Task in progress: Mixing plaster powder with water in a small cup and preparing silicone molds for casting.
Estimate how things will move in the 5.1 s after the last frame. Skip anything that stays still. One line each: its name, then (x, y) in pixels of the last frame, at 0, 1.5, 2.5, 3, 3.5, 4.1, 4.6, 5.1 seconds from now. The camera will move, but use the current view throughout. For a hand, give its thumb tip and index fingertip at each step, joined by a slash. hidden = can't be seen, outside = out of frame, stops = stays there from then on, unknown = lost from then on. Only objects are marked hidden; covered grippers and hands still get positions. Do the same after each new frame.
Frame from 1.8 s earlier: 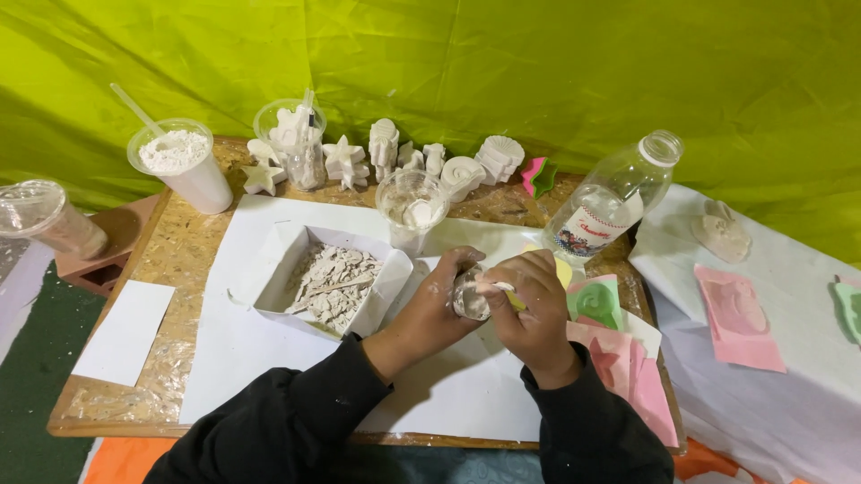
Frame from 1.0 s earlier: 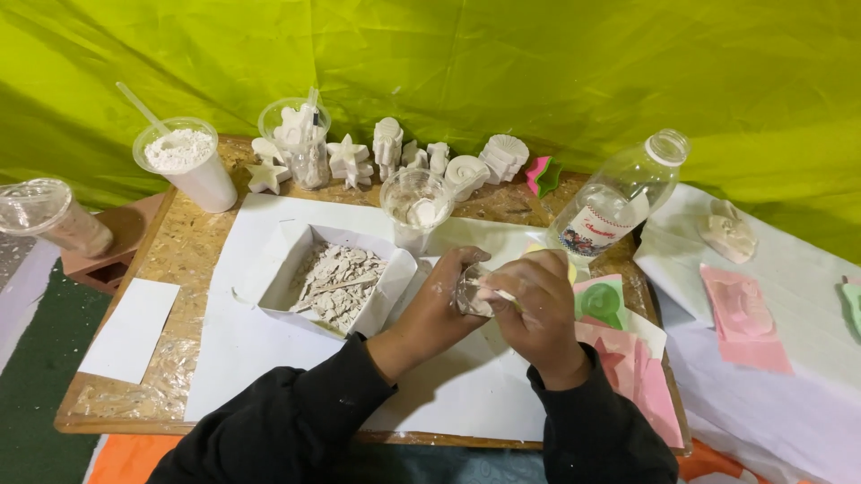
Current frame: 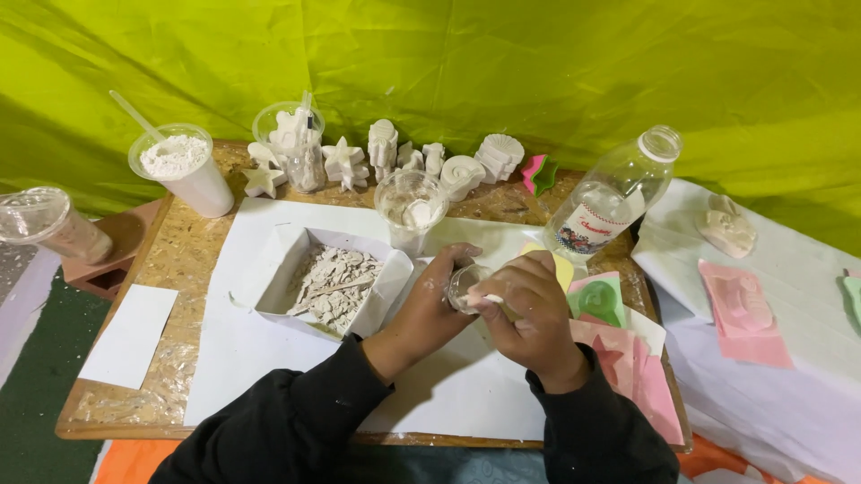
plaster-coated stirring stick: (487, 298) (484, 294) (491, 304) (493, 304) (488, 295) (496, 289) (500, 287) (494, 292)
left hand: (485, 300)/(478, 248) (486, 309)/(478, 251) (486, 307)/(484, 249) (487, 312)/(483, 253) (491, 317)/(484, 257) (486, 309)/(478, 252) (485, 306)/(477, 257) (484, 296)/(462, 246)
right hand: (472, 294)/(473, 293) (472, 290)/(473, 283) (474, 302)/(478, 302) (479, 300)/(481, 299) (476, 292)/(477, 288) (486, 284)/(489, 281) (489, 283)/(490, 283) (486, 289)/(488, 289)

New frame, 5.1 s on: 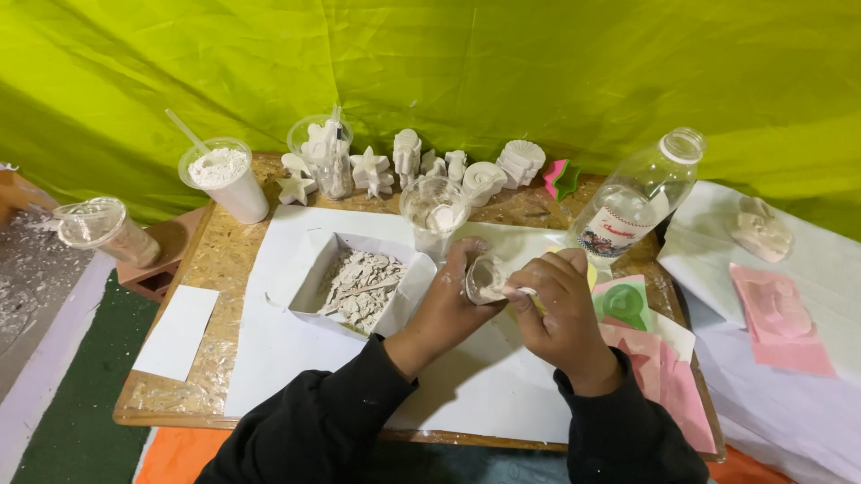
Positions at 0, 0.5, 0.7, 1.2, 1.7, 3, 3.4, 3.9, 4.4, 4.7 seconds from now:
small clear plastic mixing cup: (487, 280) (489, 286) (494, 291) (491, 285) (479, 261) (495, 289) (492, 299) stops
plaster-coated stirring stick: (515, 290) (515, 292) (514, 284) (526, 276) (506, 240) (519, 271) (527, 285) (533, 294) stops
yellow silicone mold: (564, 263) (564, 263) (564, 263) (564, 263) (556, 284) (506, 332) stops
left hand: (505, 295)/(484, 247) (504, 305)/(492, 249) (514, 319)/(504, 261) (521, 318)/(511, 260) (500, 291)/(488, 236) (473, 313)/(499, 260) (470, 307)/(504, 251) (464, 302)/(499, 249) (465, 303)/(490, 271) (458, 300)/(483, 272)
right hand: (507, 287)/(509, 288) (506, 289)/(507, 293) (503, 281)/(506, 283) (553, 269)/(541, 235) (565, 267)/(562, 237) (529, 281)/(515, 257) (525, 289)/(507, 282) (527, 302)/(513, 289) (539, 305)/(527, 299) (551, 305)/(539, 298)

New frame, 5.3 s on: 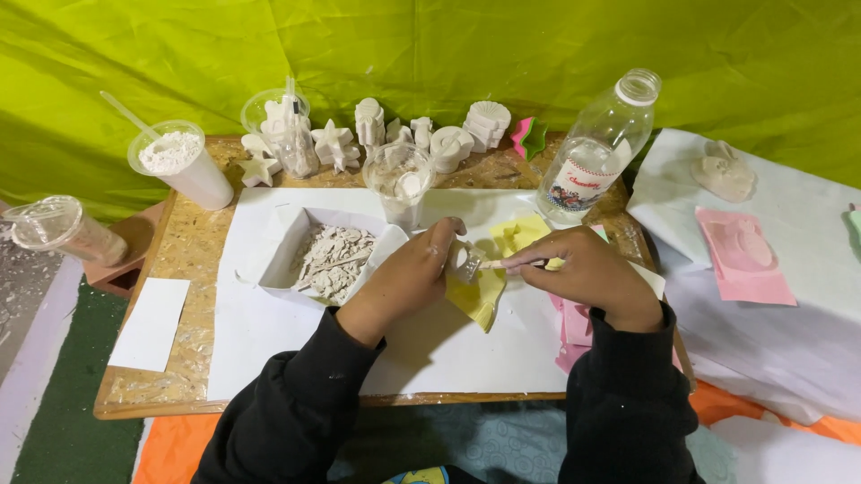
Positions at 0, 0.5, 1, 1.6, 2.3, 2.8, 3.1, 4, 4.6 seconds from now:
plaster-coated stirring stick: (509, 263) (508, 266) (510, 259) (509, 258) (502, 256) (499, 242) (504, 265) (512, 272) (501, 272)
right hand: (523, 273)/(509, 266) (518, 272)/(505, 265) (513, 265)/(502, 257) (522, 262)/(508, 252) (498, 259)/(488, 255) (510, 250)/(498, 244) (518, 263)/(507, 263) (526, 268)/(518, 269) (508, 268)/(502, 267)

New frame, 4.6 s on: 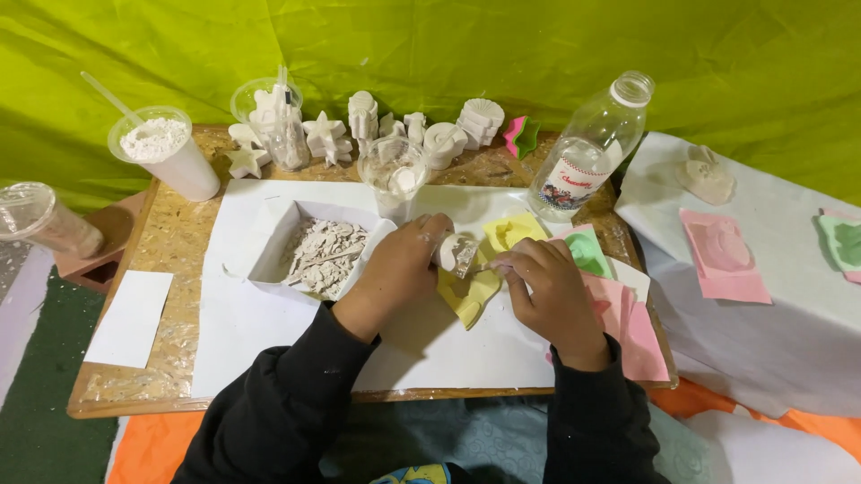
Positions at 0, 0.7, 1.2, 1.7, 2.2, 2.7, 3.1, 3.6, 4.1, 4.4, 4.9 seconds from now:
plaster-coated stirring stick: (492, 268) (495, 258) (491, 254) (489, 266) (496, 256) (495, 259) (493, 253) (496, 260) (489, 271) (489, 278) (484, 286)
right hand: (499, 264)/(493, 263) (513, 258)/(503, 260) (516, 256)/(504, 252) (497, 268)/(488, 266) (509, 260)/(497, 255) (518, 257)/(503, 256) (513, 257)/(498, 252) (515, 258)/(499, 258) (503, 266)/(491, 271) (493, 280)/(486, 269) (489, 289)/(487, 285)

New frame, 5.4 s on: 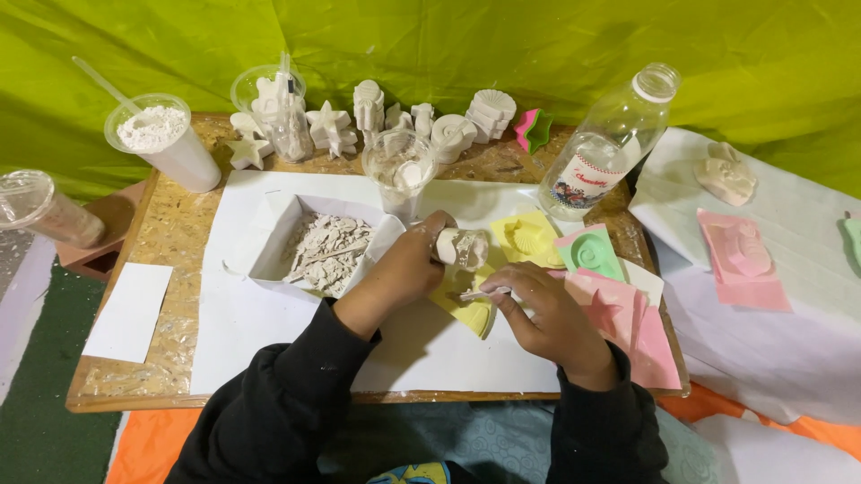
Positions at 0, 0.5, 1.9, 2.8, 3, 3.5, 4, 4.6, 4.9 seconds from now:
plaster-coated stirring stick: (487, 292) (492, 288) (504, 251) (504, 270) (510, 262) (509, 269) (508, 261) (508, 266) (510, 270)
left hand: (439, 266)/(458, 237) (442, 267)/(459, 239) (438, 259)/(462, 227) (434, 247)/(454, 215) (436, 249)/(458, 217) (432, 252)/(457, 226) stops
right hand: (493, 293)/(483, 292) (506, 285)/(499, 288) (529, 258)/(518, 257) (515, 282)/(519, 276) (527, 269)/(531, 268) (532, 272)/(522, 272) (533, 269)/(526, 266) (538, 273)/(529, 270) (539, 273)/(533, 273)

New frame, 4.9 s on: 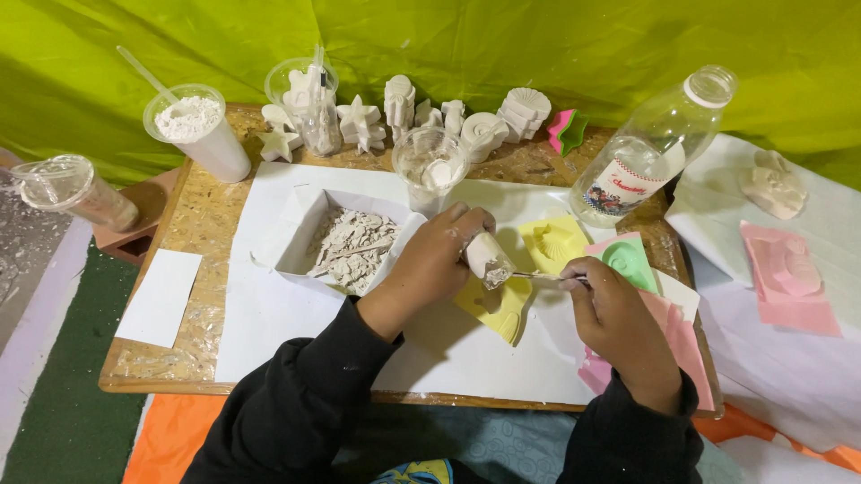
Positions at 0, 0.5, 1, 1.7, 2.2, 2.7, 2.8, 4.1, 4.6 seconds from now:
small clear plastic mixing cup: (488, 259) (509, 257) (507, 258) (507, 255) (513, 266) (504, 258) (503, 255) (497, 248) (495, 249)
plaster-coated stirring stick: (541, 276) (550, 270) (534, 274) (534, 275) (548, 274) (539, 281) (537, 281) (522, 282) (527, 277)
left hand: (462, 254)/(488, 229) (498, 299)/(509, 236) (493, 234)/(508, 225) (494, 232)/(507, 224) (498, 251)/(520, 240) (492, 242)/(509, 233) (491, 238)/(508, 231) (472, 217)/(493, 223) (466, 216)/(487, 228)
right hand: (571, 280)/(565, 280) (567, 279)/(562, 270) (558, 281)/(553, 280) (567, 278)/(561, 283) (571, 275)/(562, 279) (572, 282)/(564, 284) (569, 282)/(562, 285) (553, 285)/(538, 286) (562, 280)/(546, 282)

